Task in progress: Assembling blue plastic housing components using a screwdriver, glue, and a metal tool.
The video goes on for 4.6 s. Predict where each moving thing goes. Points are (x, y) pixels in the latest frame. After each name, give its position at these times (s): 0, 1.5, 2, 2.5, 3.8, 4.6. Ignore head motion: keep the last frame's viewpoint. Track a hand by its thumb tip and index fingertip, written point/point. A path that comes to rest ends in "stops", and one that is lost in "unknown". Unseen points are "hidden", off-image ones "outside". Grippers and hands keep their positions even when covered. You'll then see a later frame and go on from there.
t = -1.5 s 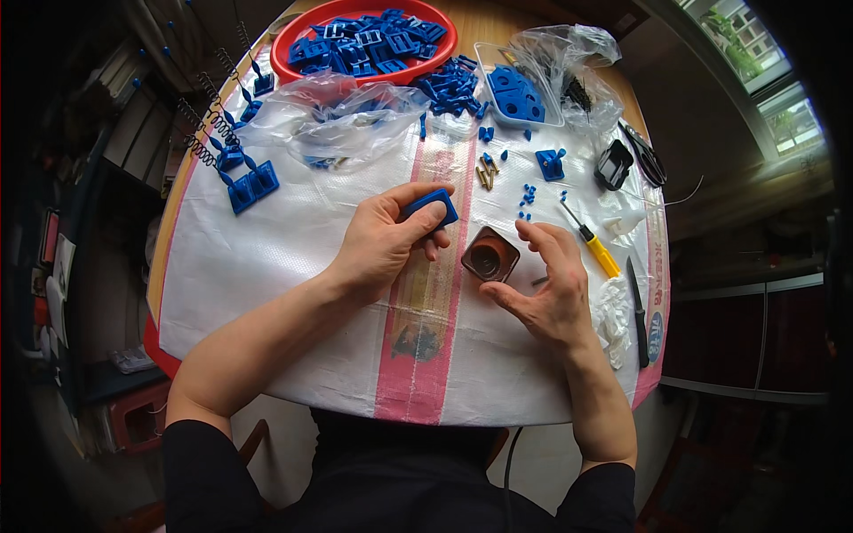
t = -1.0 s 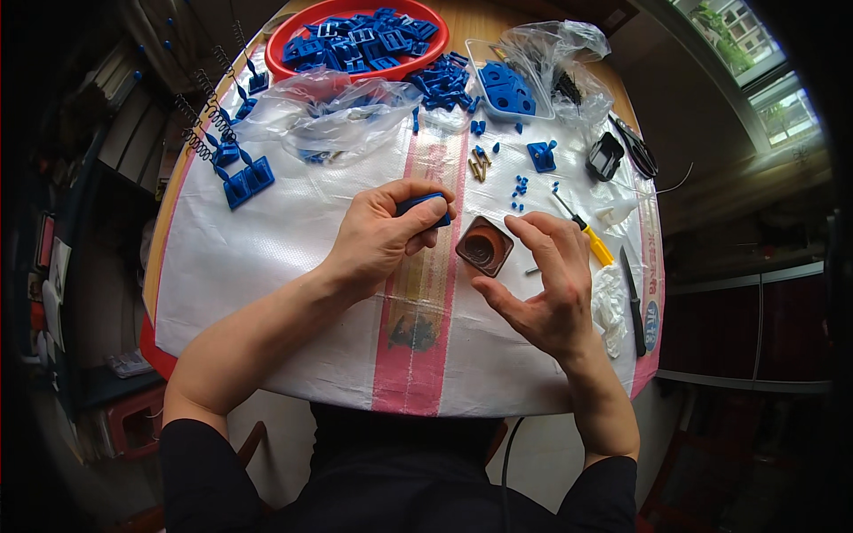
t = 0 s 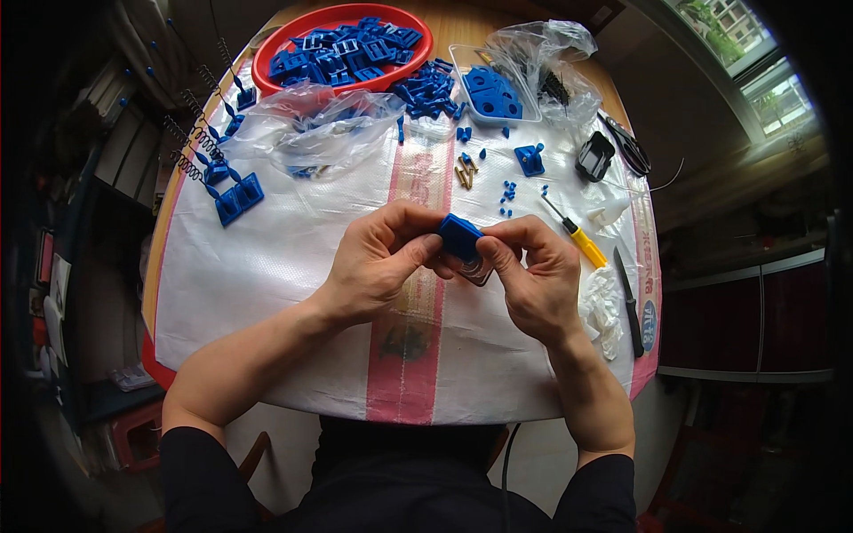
blue plastic housing: (460, 237) (462, 239) (464, 241) (416, 198) (428, 184) (418, 185)
left hand: (436, 239)/(450, 223) (433, 255)/(453, 217) (439, 255)/(452, 206) (414, 217)/(409, 181) (420, 186)/(426, 156) (422, 193)/(428, 164)
right hand: (480, 241)/(482, 236) (472, 257)/(477, 240) (477, 254)/(488, 232) (466, 280)/(494, 200) (480, 168)/(486, 168) (475, 163)/(471, 152)

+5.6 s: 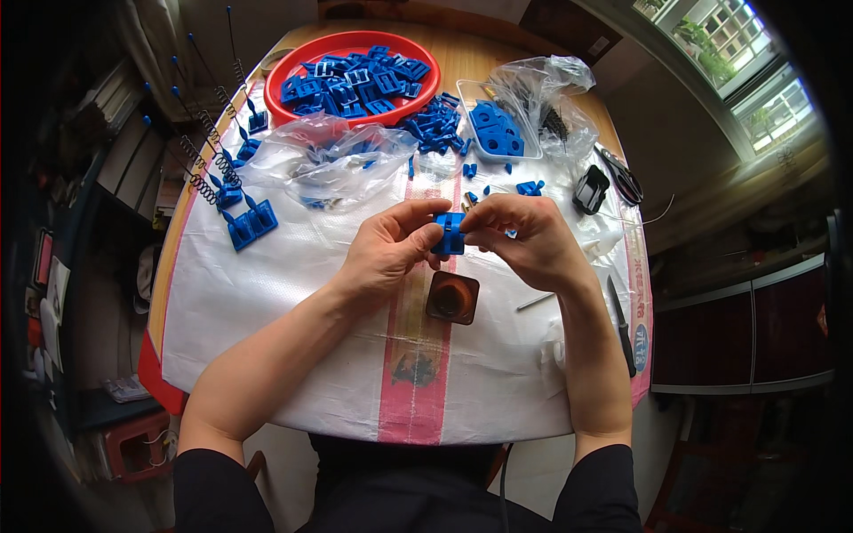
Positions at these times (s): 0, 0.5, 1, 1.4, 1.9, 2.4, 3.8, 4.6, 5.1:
blue plastic housing: (449, 233) (473, 268) (517, 240) (512, 241) (508, 243) (508, 243) (488, 257) (488, 269) (493, 266)
small metal screw: (454, 231) (476, 261) (521, 237) (516, 240) (512, 242) (512, 242) (492, 255) (488, 269) (494, 266)
left hand: (440, 227)/(446, 206) (463, 263)/(469, 239) (316, 173)/(338, 160) (314, 209)/(329, 180) (321, 165)/(343, 159) (350, 158)/(353, 154) (466, 235)/(465, 229) (466, 270)/(472, 262) (466, 279)/(479, 259)
right hand: (469, 235)/(469, 226) (489, 275)/(489, 264) (536, 251)/(534, 242) (529, 253)/(528, 245) (521, 254)/(522, 246) (522, 255)/(523, 247) (496, 276)/(503, 263) (483, 292)/(500, 280) (485, 291)/(503, 278)

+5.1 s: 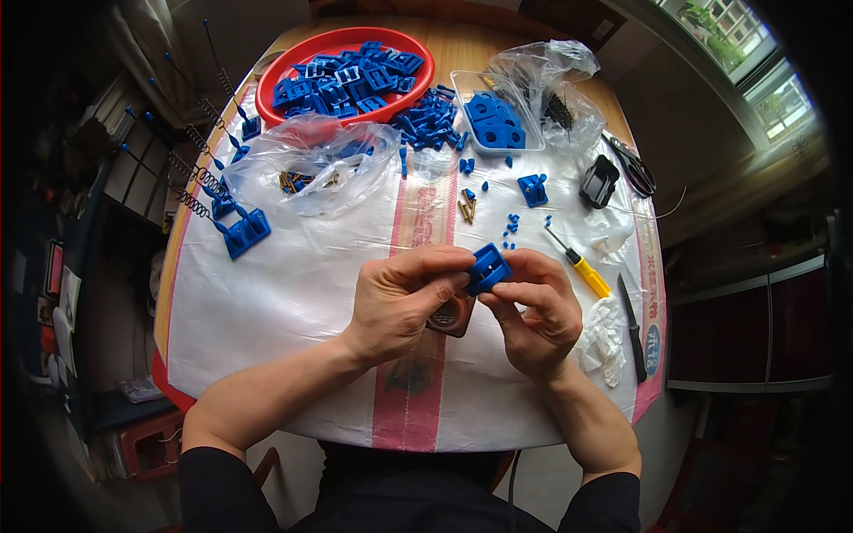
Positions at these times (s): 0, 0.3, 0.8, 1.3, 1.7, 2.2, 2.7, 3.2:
blue plastic housing: (486, 269) (483, 270) (477, 262) (478, 263) (429, 218) stops
yellow-handled screwdriver: (580, 264) (580, 264) (580, 264) (580, 264) (577, 263) (584, 235) (508, 259) (503, 260)
small metal screw: (488, 269) (485, 270) (477, 262) (478, 263) (433, 220) stops
left hand: (458, 284)/(472, 263) (458, 286)/(467, 264) (451, 281)/(462, 259) (453, 279)/(462, 257) (409, 223)/(415, 209) stops
right hand: (479, 296)/(496, 283) (477, 295)/(493, 283) (481, 287)/(494, 275) (477, 287)/(495, 279) (585, 261)/(598, 254) (586, 254)/(592, 243) (512, 285)/(536, 264) (510, 285)/(523, 268)

